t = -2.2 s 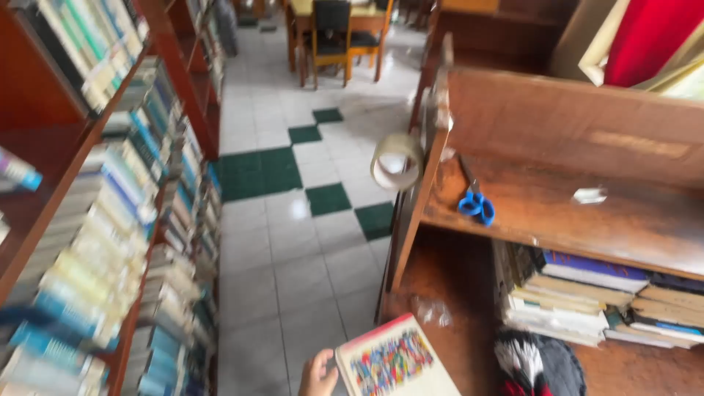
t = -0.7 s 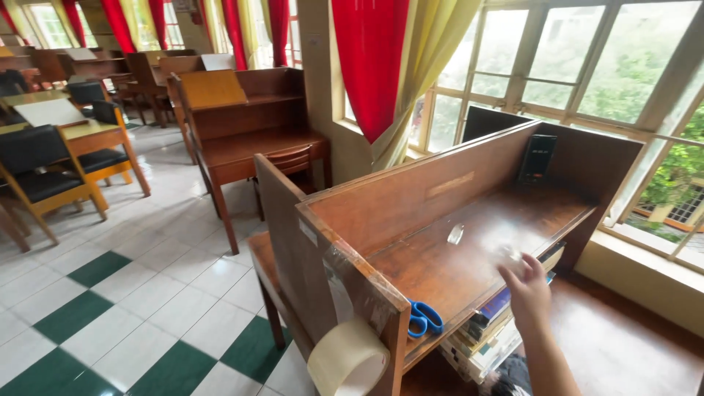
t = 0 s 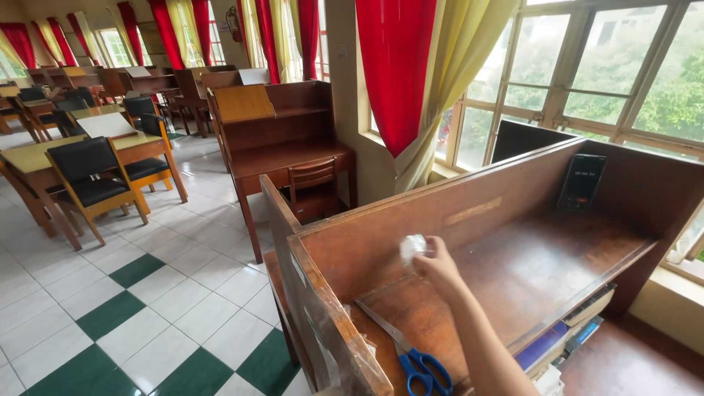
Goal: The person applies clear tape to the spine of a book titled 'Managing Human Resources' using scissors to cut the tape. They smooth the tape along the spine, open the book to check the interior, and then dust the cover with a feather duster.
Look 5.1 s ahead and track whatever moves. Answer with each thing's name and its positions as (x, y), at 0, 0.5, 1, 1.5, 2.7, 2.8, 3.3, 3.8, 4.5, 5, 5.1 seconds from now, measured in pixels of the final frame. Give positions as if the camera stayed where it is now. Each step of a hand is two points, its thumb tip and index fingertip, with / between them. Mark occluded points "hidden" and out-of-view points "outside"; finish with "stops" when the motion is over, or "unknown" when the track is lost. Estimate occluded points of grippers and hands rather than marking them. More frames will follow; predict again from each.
blue-handled scissors: (409, 354) (409, 354) (409, 354) (441, 389) hidden hidden hidden (494, 377) (443, 341) stops
crumpled clear tape wad: (412, 252) hidden hidden hidden hidden hidden hidden hidden (378, 348) stops
piece of clear tape: hidden hidden (339, 337) (340, 353) outside outside outside outside outside hidden hidden
right hand: (410, 262)/(420, 242) (349, 304)/(343, 284) (397, 309)/(395, 301) (435, 384)/(445, 382) unknown

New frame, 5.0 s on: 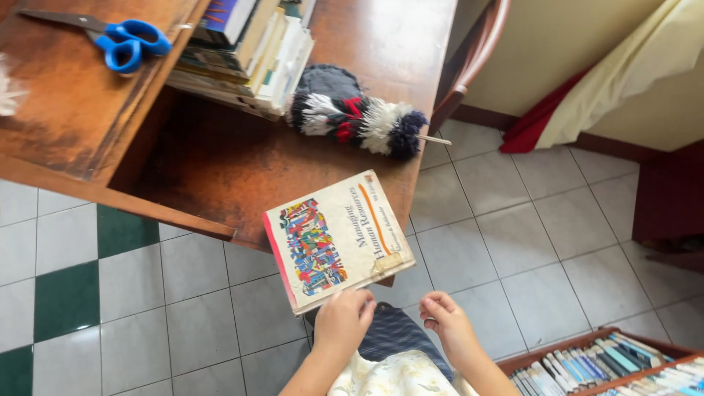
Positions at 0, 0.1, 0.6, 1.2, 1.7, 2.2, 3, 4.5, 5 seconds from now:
Managing Human Resources book: (340, 240) (340, 240) (342, 238) (344, 242) (343, 241) (342, 241) (297, 234) (299, 213) (261, 210)
left hand: (371, 303)/(370, 305) (375, 288)/(377, 271) (373, 281)/(381, 275) (375, 284)/(395, 272) (365, 285)/(382, 277) (310, 295)/(305, 287) (232, 263)/(241, 274) (236, 263)/(239, 263) (211, 250)/(214, 254)
right hand: (427, 301)/(425, 304) (439, 299)/(437, 300) (447, 301)/(448, 304) (412, 307)/(413, 311) (411, 313)/(412, 317) (423, 283)/(430, 285) (397, 242)/(399, 248) (283, 277)/(285, 274) (243, 269)/(240, 270)

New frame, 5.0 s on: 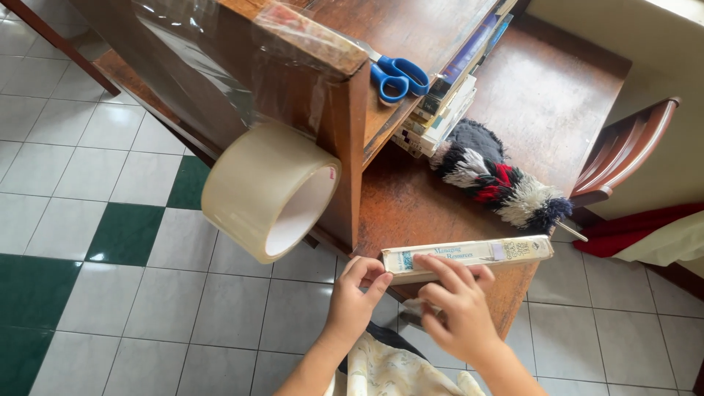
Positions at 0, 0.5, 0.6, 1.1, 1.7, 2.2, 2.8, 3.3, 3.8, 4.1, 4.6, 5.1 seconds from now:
Managing Human Resources book: (466, 260) (467, 264) (467, 264) (473, 274) (471, 263) stops
piece of clear tape: hidden (403, 290) (406, 293) (409, 287) (404, 277) (402, 274) stops
left hand: (389, 273)/(385, 276) (368, 279)/(377, 279) (375, 297)/(387, 293) (401, 296)/(409, 305) (399, 288)/(401, 284) (396, 281)/(400, 284) (396, 280)/(401, 287) (395, 280)/(400, 286) (394, 277)/(388, 298) (392, 280)/(381, 287) (398, 277)/(384, 276) (390, 279)/(385, 280)
right hand: (428, 306)/(427, 307) (412, 274)/(414, 277) (415, 278)/(415, 279) (405, 271)/(412, 276) (404, 266)/(409, 266) (399, 263)/(409, 264) (401, 262)/(410, 264) (402, 263)/(410, 264) (403, 263)/(406, 265) (402, 261)/(403, 261) (404, 262)/(403, 261) (403, 272)/(406, 268)

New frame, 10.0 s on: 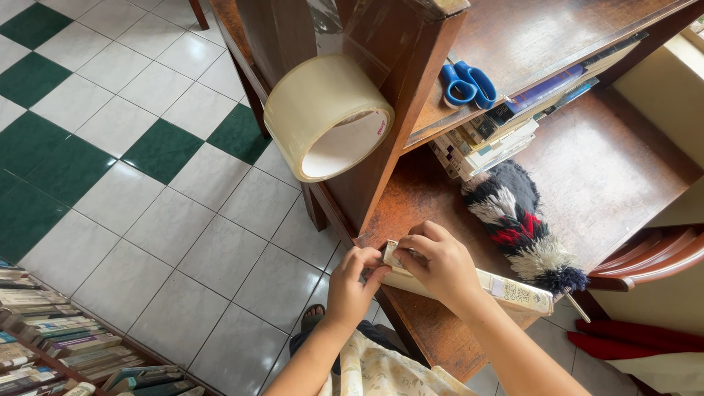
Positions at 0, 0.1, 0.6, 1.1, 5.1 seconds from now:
blue-handled scissors: (463, 80) (463, 80) (463, 80) (463, 80) (448, 57)
left hand: (389, 268)/(379, 257) (388, 268)/(385, 257) (391, 270)/(395, 249) (387, 275)/(390, 252) (249, 1)/outside
right hand: (397, 252)/(401, 248) (396, 252)/(404, 246) (407, 252)/(404, 247) (393, 284)/(395, 250) (468, 98)/(471, 80)

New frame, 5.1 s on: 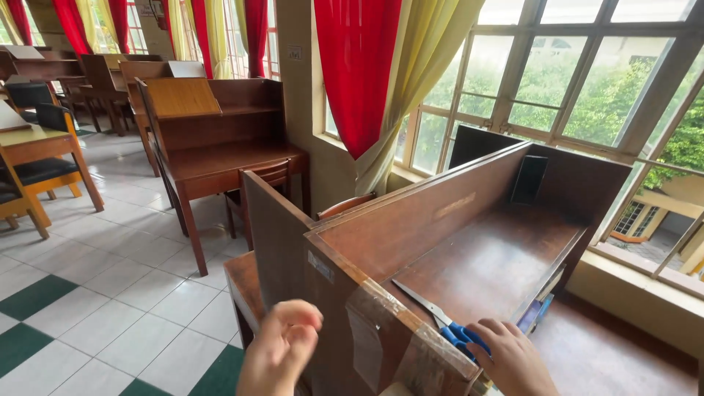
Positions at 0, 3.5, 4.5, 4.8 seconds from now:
blue-handled scissors: (445, 323) (488, 360) (494, 372) (494, 372)
second piece of clear tape: (366, 358) outside outside outside
left hand: (319, 339)/(328, 328) outside outside outside
right hand: (470, 348)/(465, 330) (497, 369)/(496, 349) outside outside

